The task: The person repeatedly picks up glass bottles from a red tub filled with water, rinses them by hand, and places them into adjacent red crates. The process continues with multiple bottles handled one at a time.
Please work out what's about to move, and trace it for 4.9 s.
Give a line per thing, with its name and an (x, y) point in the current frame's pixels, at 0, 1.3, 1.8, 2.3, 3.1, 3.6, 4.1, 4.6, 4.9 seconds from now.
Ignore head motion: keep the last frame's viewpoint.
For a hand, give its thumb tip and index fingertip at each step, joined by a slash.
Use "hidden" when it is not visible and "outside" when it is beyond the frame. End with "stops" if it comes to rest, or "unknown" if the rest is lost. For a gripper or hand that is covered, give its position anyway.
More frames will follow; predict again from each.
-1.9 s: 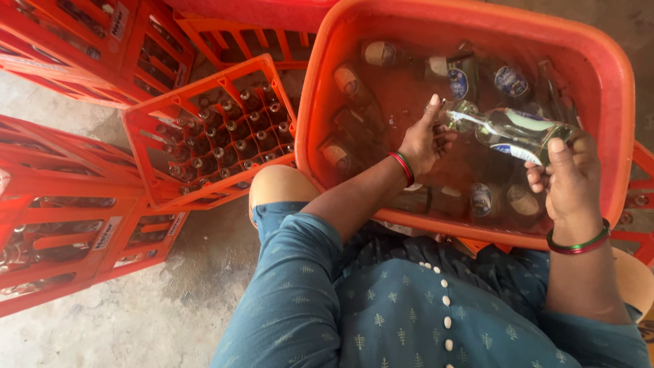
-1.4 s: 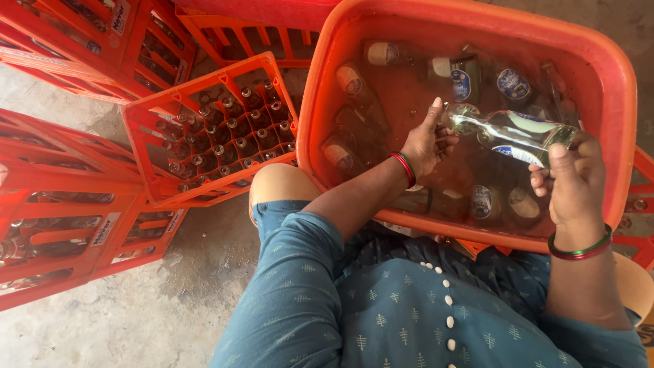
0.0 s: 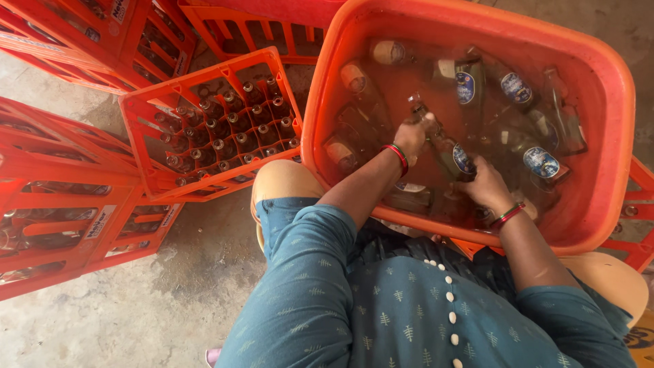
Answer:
clear glass bottle with blue label: (446, 146) (535, 143) (534, 168) (520, 170) (503, 157) (538, 164) (619, 197) outside (593, 190)
left hand: (429, 115)/(431, 120) (446, 119)/(459, 141) (441, 136)/(453, 157) (454, 131)/(465, 134) (494, 169)/(485, 96) (518, 202)/(569, 106) (592, 205)/outside (421, 145)/(410, 144) (397, 176)/(399, 151)
right hand: (452, 186)/(468, 156) (612, 144)/(605, 135) (585, 170)/(596, 150) (557, 196)/(582, 162) (497, 207)/(559, 174) (589, 191)/(626, 172) outside outside (590, 178)/(612, 179)

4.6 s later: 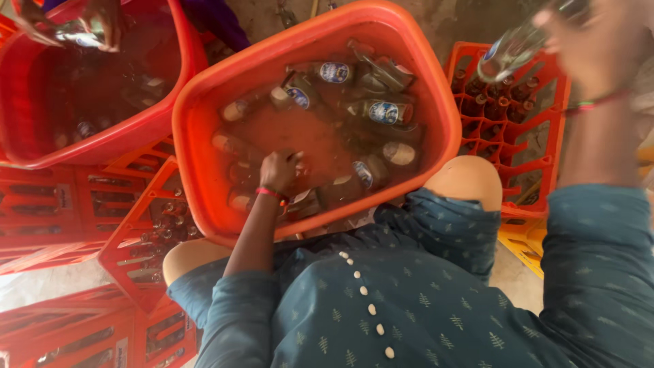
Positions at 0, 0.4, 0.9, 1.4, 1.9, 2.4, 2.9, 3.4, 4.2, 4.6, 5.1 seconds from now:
clear glass bottle with blue label: (523, 43) (482, 95) hidden hidden hidden hidden hidden hidden hidden hidden hidden
clear glass bottle with blue label: (245, 175) (245, 175) (260, 179) (269, 166) (290, 130) (330, 126) (316, 125) (319, 124) (340, 119) (331, 111) (324, 115)
left hand: (303, 155)/(299, 158) (309, 187)/(302, 166) (287, 182)/(291, 169) (308, 178)/(306, 164) (292, 124)/(244, 93) (287, 132)/(281, 129) (276, 123)/(274, 116) (284, 123)/(282, 118) (290, 122)/(289, 116) (284, 124)/(282, 116) (280, 118)/(277, 109)
right hand: (552, 30)/(564, 21) (472, 86)/(490, 77) (453, 109)/(461, 98) (455, 78)/(454, 62) (339, 124)/(339, 113) (362, 102)/(360, 109) (360, 90)/(348, 107) (365, 102)/(357, 106) (374, 91)/(363, 108) (371, 90)/(359, 103) (370, 95)/(358, 107)

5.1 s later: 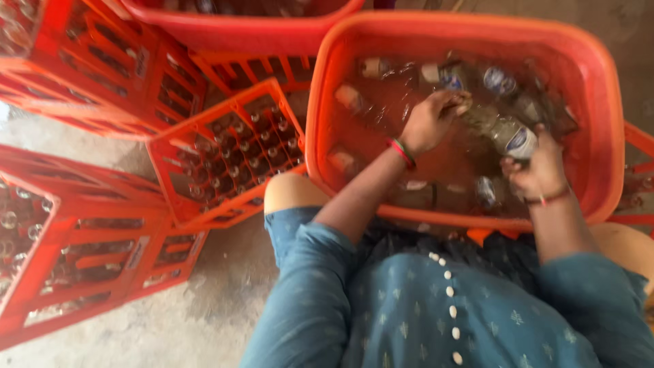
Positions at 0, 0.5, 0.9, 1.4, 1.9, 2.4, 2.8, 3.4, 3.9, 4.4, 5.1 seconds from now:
clear glass bottle with blue label: (496, 127) (489, 138) (475, 138) (461, 142) (475, 139) (479, 135) (472, 134) (484, 137) (486, 136) stops
left hand: (453, 108)/(455, 98) (445, 103)/(440, 105) (451, 105)/(447, 97) (434, 86)/(436, 95) (431, 97)/(432, 109) (434, 99)/(436, 107) (428, 95)/(431, 105) (431, 101)/(442, 111) (431, 103)/(440, 113) stops
right hand: (535, 128)/(513, 133) (534, 136)/(517, 137) (516, 140)/(489, 142) (501, 141)/(466, 158) (521, 138)/(494, 148) (530, 133)/(499, 142) (518, 134)/(491, 144) (536, 131)/(512, 142) (538, 130)/(508, 143) (541, 130)/(509, 144) (536, 132)/(516, 141)

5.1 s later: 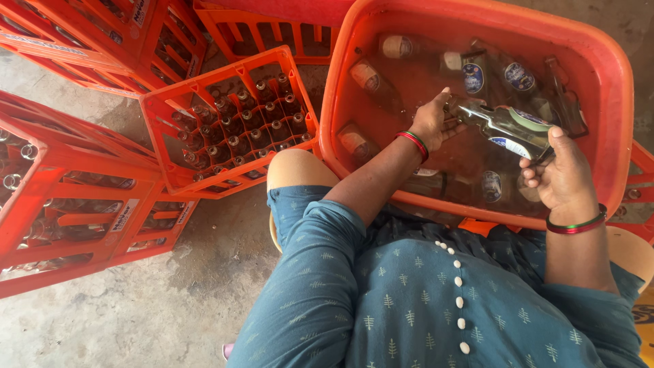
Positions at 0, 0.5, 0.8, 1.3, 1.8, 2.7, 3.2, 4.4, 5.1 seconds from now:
clear glass bottle with blue label: (506, 128) (517, 127) (526, 129) (488, 100) (452, 133) (446, 135) (448, 133) (494, 132) (486, 132)
left hand: (447, 89)/(456, 103) (455, 97)/(466, 108) (458, 104)/(470, 121) (445, 65)/(450, 57) (423, 103)/(420, 101) (423, 111)/(418, 103) (430, 96)/(428, 96) (460, 88)/(443, 98) (447, 98)/(442, 115)
right hand: (559, 126)/(534, 134) (555, 127)/(553, 131) (569, 121)/(568, 133) (524, 110)/(502, 110) (475, 136)/(467, 135) (467, 143)/(460, 142) (476, 145)/(468, 141) (540, 138)/(526, 138) (536, 129)/(523, 139)

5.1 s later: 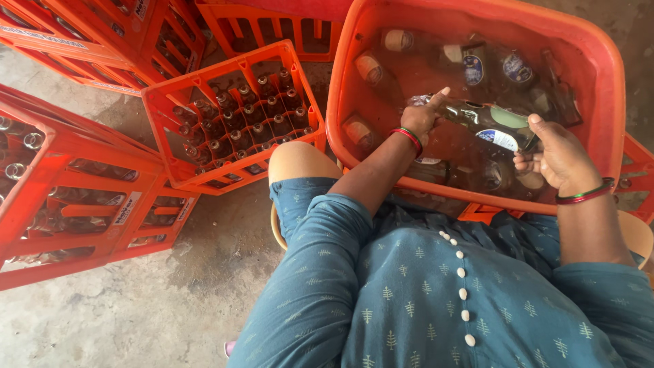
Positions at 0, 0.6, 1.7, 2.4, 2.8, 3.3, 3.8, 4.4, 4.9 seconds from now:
clear glass bottle with blue label: (485, 123) (489, 122) (550, 84) (500, 110) (509, 113) (512, 114) stops
left hand: (447, 90)/(442, 107) (431, 89)/(438, 111) (463, 78)/(469, 88) (444, 75)/(451, 76) (440, 89)/(454, 94) (441, 94)/(453, 99) (441, 96)/(456, 101) stops
right hand: (534, 117)/(521, 128) (536, 114)/(530, 128) (619, 61)/(614, 69) (545, 111)/(519, 120) (557, 101)/(549, 117) (557, 102)/(561, 110) (555, 96)/(568, 102) (556, 97)/(571, 99) (556, 99)/(568, 105)

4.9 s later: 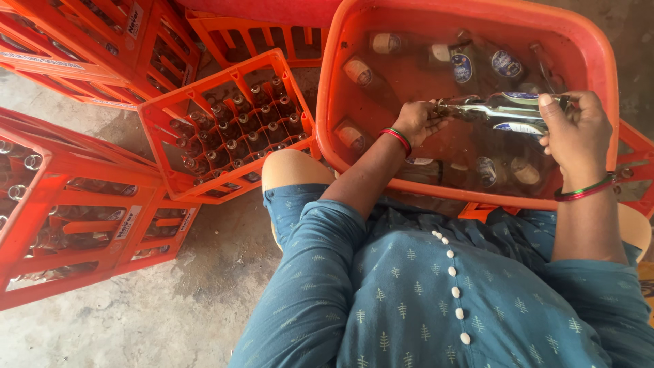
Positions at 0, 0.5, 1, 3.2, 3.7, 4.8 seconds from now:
clear glass bottle with blue label: (506, 112) (517, 102) (575, 112) hidden hidden hidden
clear glass bottle with blue label: (420, 170) (420, 170) (420, 170) (423, 161) (445, 183) (492, 93)
left hand: (432, 102)/(443, 105) (496, 144)/(489, 77) (551, 167)/(530, 83) (399, 177)/(417, 157) (415, 177)/(428, 153) (425, 65)/(405, 42)
right hand: (542, 97)/(555, 102) (536, 124)/(504, 141) (588, 114)/(566, 107) unknown

